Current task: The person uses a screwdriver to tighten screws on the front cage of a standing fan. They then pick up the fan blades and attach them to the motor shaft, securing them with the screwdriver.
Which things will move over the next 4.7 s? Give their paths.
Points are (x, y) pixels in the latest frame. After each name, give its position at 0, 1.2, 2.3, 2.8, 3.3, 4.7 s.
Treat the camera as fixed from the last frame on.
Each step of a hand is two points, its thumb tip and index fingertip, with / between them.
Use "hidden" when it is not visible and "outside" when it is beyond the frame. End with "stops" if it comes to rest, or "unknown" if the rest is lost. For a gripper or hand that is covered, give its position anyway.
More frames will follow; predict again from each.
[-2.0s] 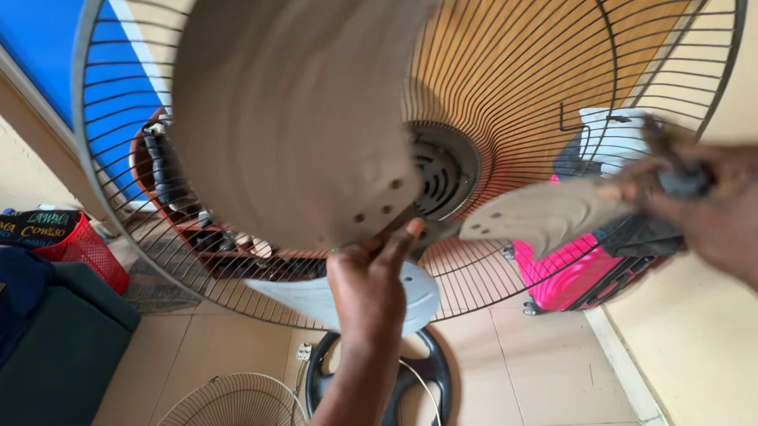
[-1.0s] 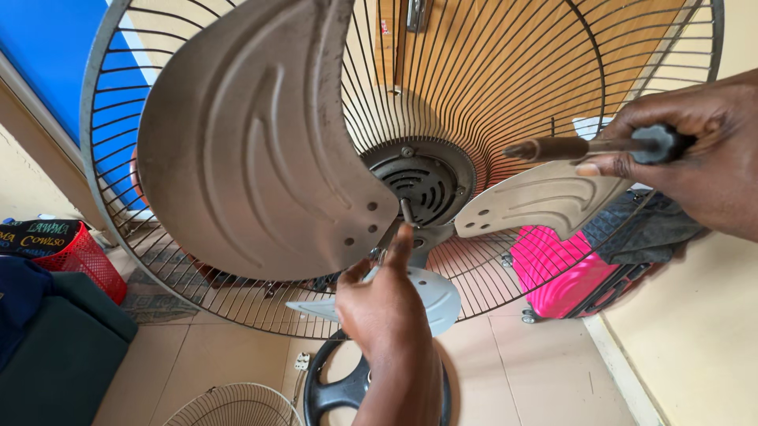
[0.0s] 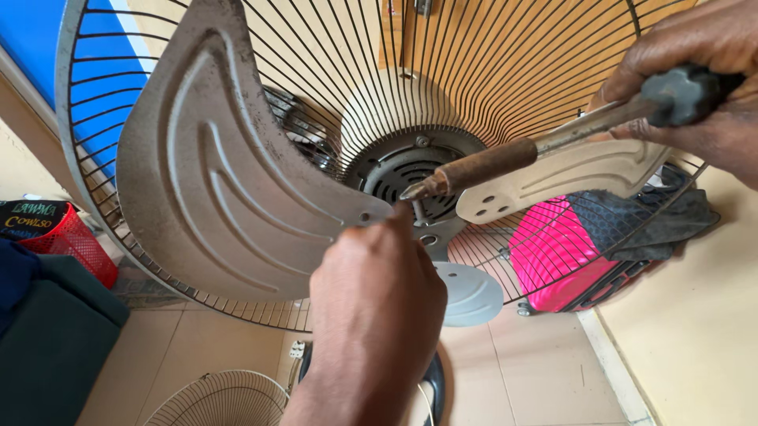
screwdriver with black and red handle: (669, 99) (721, 79) (641, 73) (615, 97) (561, 122) (558, 224)
left hand: (405, 246)/(404, 235) (487, 110)/(448, 93) (429, 203)/(427, 195) (420, 217)/(410, 216) (425, 216)/(412, 209) (428, 207)/(421, 205)
right hand: (606, 125)/(607, 99) (633, 134)/(634, 123) (631, 127)/(635, 103) (660, 110)/(624, 74) (589, 110)/(571, 76) (606, 319)/(514, 299)

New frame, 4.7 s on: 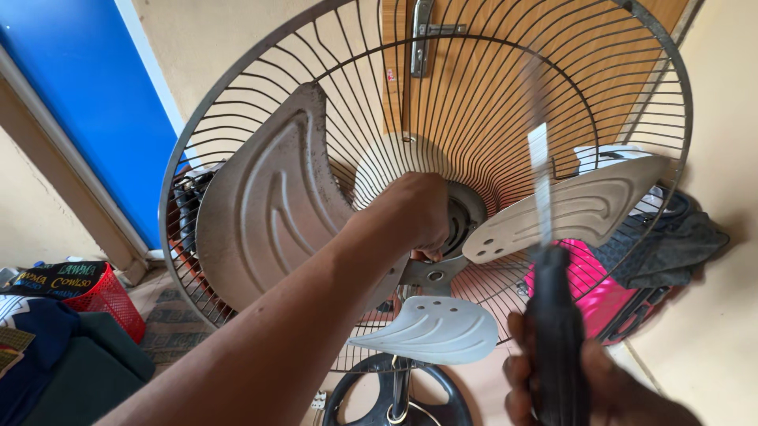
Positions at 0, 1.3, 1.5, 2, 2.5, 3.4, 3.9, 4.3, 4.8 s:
screwdriver with black and red handle: (551, 260) (515, 253) (518, 248) (527, 250) (490, 183) (514, 183) (510, 183) (507, 188) (508, 191)
left hand: (434, 251)/(428, 249) (433, 246)/(432, 250) (432, 252)/(430, 248) (426, 254)/(425, 244) (432, 255)/(435, 230) (434, 243)/(437, 242) (432, 250)/(436, 244) (432, 251)/(433, 236) (420, 257)/(427, 248)
right hand: (605, 348)/(521, 334) (549, 328)/(495, 310) (543, 327)/(504, 289) (550, 329)/(509, 299) (520, 264)/(474, 247) (532, 256)/(490, 242) (530, 255)/(488, 244) (530, 261)/(482, 248) (534, 263)/(494, 250)

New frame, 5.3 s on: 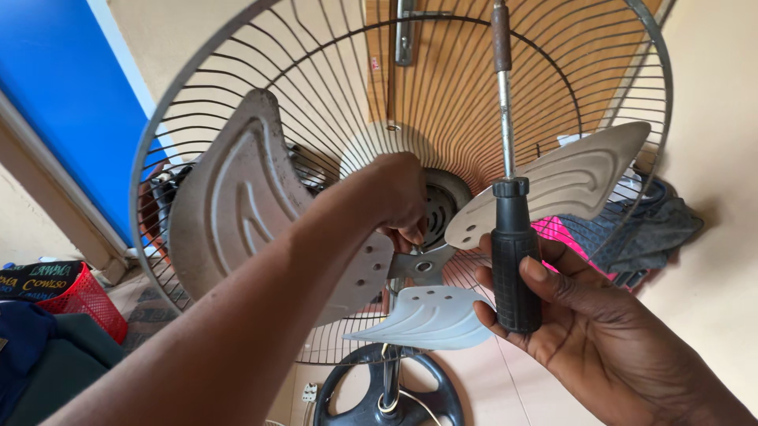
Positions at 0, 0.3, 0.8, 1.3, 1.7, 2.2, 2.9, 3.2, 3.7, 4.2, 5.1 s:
screwdriver with black and red handle: (510, 189) (513, 193) (508, 191) (552, 203) (563, 107) (473, 150) (456, 154) (447, 150) (449, 152) (452, 156) (436, 142)
left hand: (421, 241)/(422, 241) (420, 243)/(425, 241) (412, 250)/(423, 247) (428, 235)/(420, 222) (422, 247)/(421, 222) (400, 249)/(414, 239) (407, 247)/(416, 242) (408, 247)/(416, 240) (405, 251)/(412, 238) (413, 253)/(408, 223) (427, 201)/(418, 182)
right hand: (535, 260)/(508, 245) (536, 265)/(505, 250) (534, 265)/(505, 247) (652, 217)/(636, 220) (627, 62)/(619, 48) (504, 92)/(514, 54) (467, 111)/(471, 56) (451, 117)/(450, 58) (460, 130)/(451, 83) (460, 139)/(453, 76) (425, 109)/(429, 56)

